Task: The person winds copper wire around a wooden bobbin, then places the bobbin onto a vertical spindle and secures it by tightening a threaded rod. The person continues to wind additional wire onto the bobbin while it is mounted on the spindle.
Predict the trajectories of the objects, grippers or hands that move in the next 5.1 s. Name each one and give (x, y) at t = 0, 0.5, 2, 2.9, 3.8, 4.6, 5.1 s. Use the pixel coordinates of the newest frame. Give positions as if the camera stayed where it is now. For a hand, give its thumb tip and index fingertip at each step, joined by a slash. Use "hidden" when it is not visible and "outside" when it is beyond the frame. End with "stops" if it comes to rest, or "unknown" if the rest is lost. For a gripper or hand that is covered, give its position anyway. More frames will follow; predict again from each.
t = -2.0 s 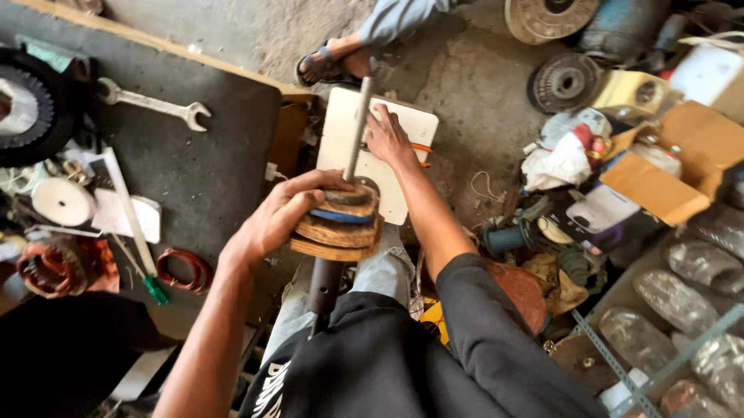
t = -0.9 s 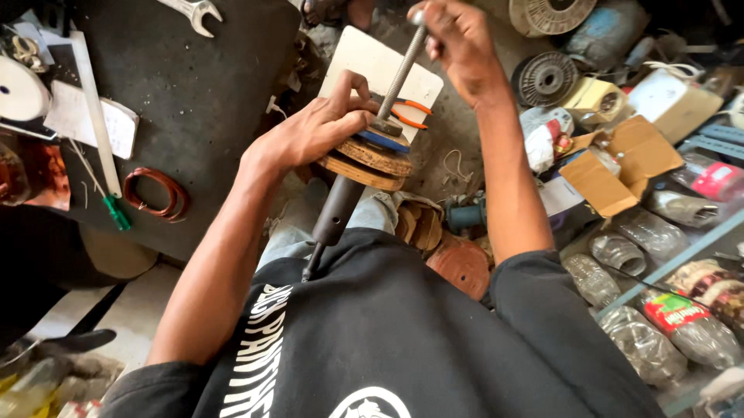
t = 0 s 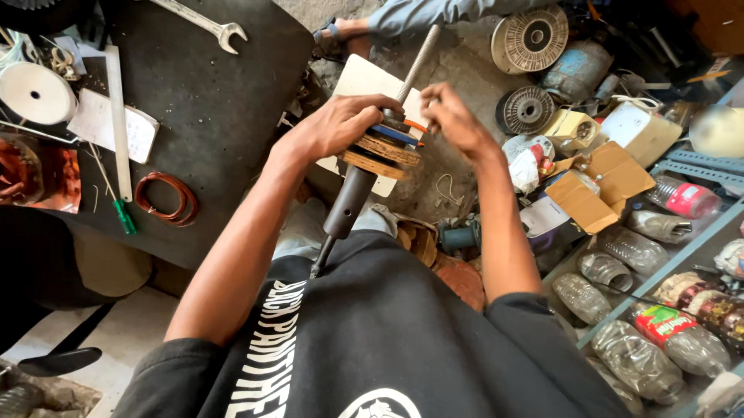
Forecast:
wooden bobbin on metal spindle: (381, 146) (379, 148) (381, 151) (380, 140) (291, 195) (304, 201) (279, 211)
small silver nut: (444, 28) (448, 21) (440, 33) hidden (362, 97) (357, 107) (333, 147)
left hand: (375, 112)/(396, 111) (378, 109)/(400, 114) (379, 110)/(402, 115) (372, 115)/(397, 107) (300, 158)/(319, 163) (317, 170)/(315, 162) (300, 196)/(291, 179)
right hand: (427, 109)/(420, 97) (450, 31)/(445, 9) (486, 5)/(470, 15) (474, 220)/(467, 211) (388, 32)/(374, 84) (354, 44)/(350, 76) (328, 104)/(334, 126)

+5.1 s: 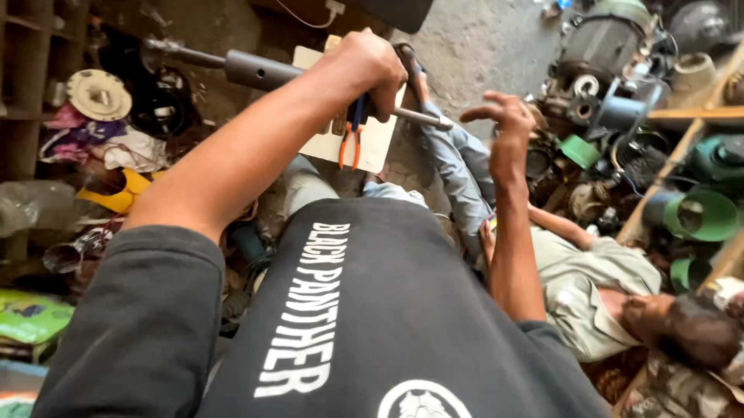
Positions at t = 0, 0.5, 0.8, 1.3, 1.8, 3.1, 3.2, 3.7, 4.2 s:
small silver nut: (445, 124) (438, 123) (437, 116) (431, 117) (432, 107) (422, 110) (417, 119) (418, 109) (419, 111)
right hand: (489, 107)/(460, 113) (480, 103)/(454, 104) (472, 97)/(441, 106) (480, 81)/(447, 97) (468, 86)/(448, 103) (445, 104)/(432, 112) (446, 98)/(431, 107) (442, 94)/(429, 99) (450, 95)/(426, 103)

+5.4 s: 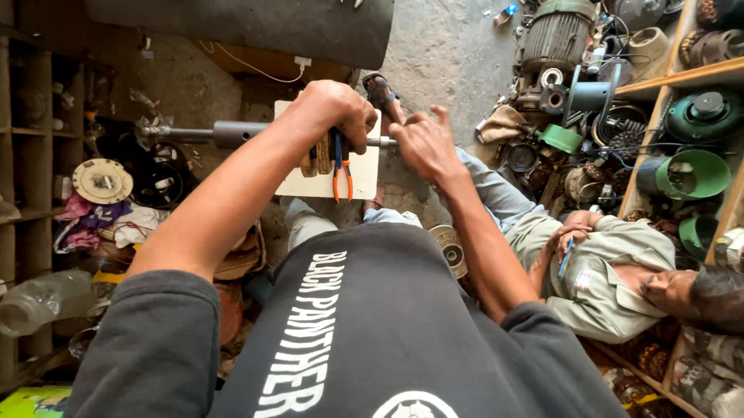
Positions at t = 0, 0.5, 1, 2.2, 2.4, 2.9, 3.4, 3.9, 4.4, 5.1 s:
left hand: (358, 158)/(365, 134) (360, 160)/(366, 138) (360, 161)/(364, 137) (367, 161)/(367, 120) (367, 160)/(367, 118) (367, 161)/(370, 121) stops
right hand: (401, 135)/(390, 131) (411, 131)/(392, 137) (412, 131)/(392, 142) (400, 132)/(389, 132) (403, 138)/(392, 140) (401, 138)/(391, 141) (398, 140)/(386, 142) (394, 129)/(381, 131) (389, 132)/(378, 135) (379, 136)/(382, 143)

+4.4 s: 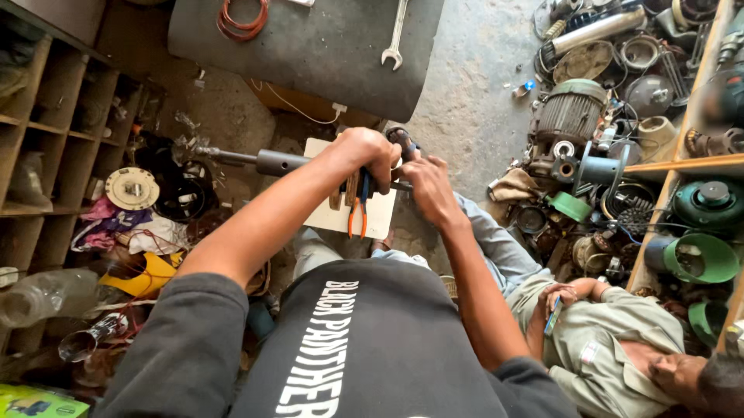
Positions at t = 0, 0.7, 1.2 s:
left hand: (382, 196)/(386, 163) (382, 188)/(389, 166) (369, 151)/(366, 127)
right hand: (409, 173)/(397, 174) (399, 176)/(400, 183) (391, 188)/(393, 176)

